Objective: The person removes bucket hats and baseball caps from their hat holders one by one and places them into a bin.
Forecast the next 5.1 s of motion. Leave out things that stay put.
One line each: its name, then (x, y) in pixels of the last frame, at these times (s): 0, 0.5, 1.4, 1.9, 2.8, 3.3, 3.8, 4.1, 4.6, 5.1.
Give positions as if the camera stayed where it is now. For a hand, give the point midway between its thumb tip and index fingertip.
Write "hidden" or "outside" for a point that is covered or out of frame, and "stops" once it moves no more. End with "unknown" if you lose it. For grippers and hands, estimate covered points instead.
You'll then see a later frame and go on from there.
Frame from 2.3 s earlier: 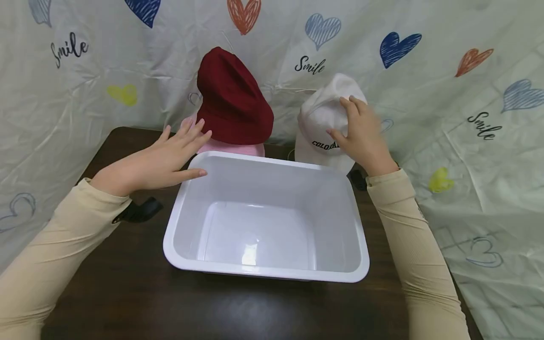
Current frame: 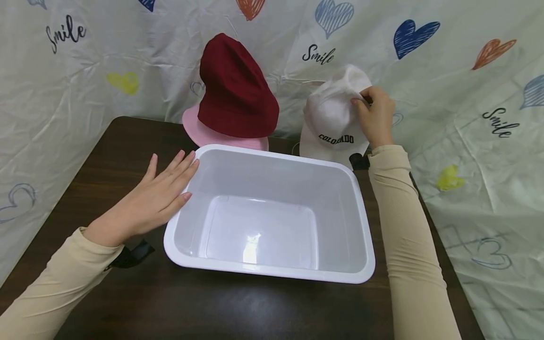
cream COLORADO baseball cap: (334, 117) (336, 114) (349, 104) (357, 95) (348, 111) (316, 159) (297, 195) (285, 210) (261, 226) (261, 232)
right hand: (364, 96) (371, 92) (393, 76) (408, 65) (405, 74) (354, 117) (299, 149) (275, 170) (257, 198) (253, 211)

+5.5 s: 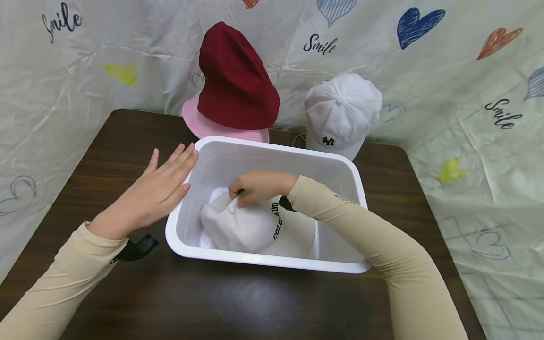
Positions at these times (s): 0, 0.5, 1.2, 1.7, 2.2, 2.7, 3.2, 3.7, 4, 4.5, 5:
right hand: (246, 206) (243, 206) (243, 201) (250, 191) (270, 182) (295, 166) (326, 148) (348, 137) (358, 131) (374, 118) (379, 109)

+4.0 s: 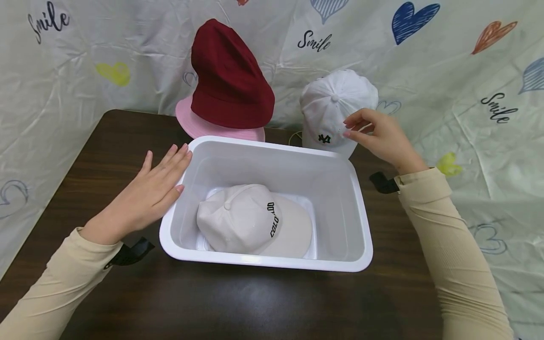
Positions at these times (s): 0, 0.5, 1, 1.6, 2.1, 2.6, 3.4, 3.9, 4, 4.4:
right hand: (354, 128) (369, 115) (374, 106) (367, 100) (363, 105) (360, 111) (360, 111) (360, 112) (361, 110) (363, 105)

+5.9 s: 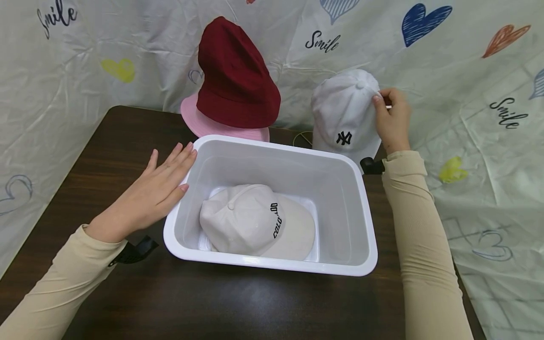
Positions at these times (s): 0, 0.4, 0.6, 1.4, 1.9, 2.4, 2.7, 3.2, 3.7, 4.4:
white NY baseball cap: (345, 115) (348, 113) (350, 112) (356, 107) (356, 104) (345, 107) (338, 114) (336, 118) (343, 108) (350, 102)
right hand: (382, 94) (390, 87) (394, 85) (406, 76) (409, 71) (395, 77) (386, 86) (379, 97) (400, 87) (421, 73)

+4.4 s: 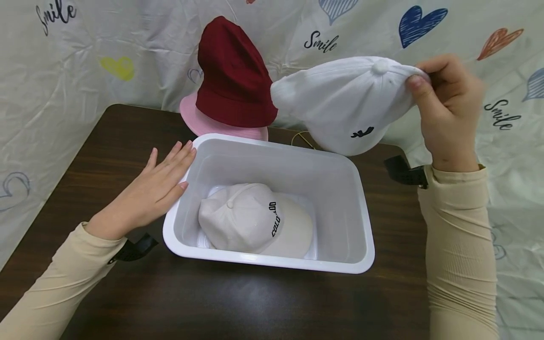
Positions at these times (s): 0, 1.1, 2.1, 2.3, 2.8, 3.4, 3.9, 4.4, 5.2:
white NY baseball cap: (348, 102) (319, 156) (281, 198) (272, 211) (258, 211) (253, 206) (250, 215) stops
right hand: (417, 74) (379, 113) (319, 173) (312, 178) (286, 172) (273, 163) (259, 179) (251, 191) (258, 186)

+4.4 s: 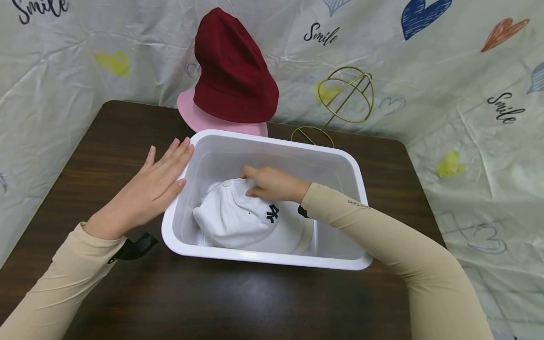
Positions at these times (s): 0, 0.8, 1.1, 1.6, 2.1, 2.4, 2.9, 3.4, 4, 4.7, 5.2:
right hand: (251, 188) (259, 184) (255, 204) (248, 207) (246, 209) (247, 205) (245, 189) (261, 147) (281, 111) (278, 90) (271, 81)

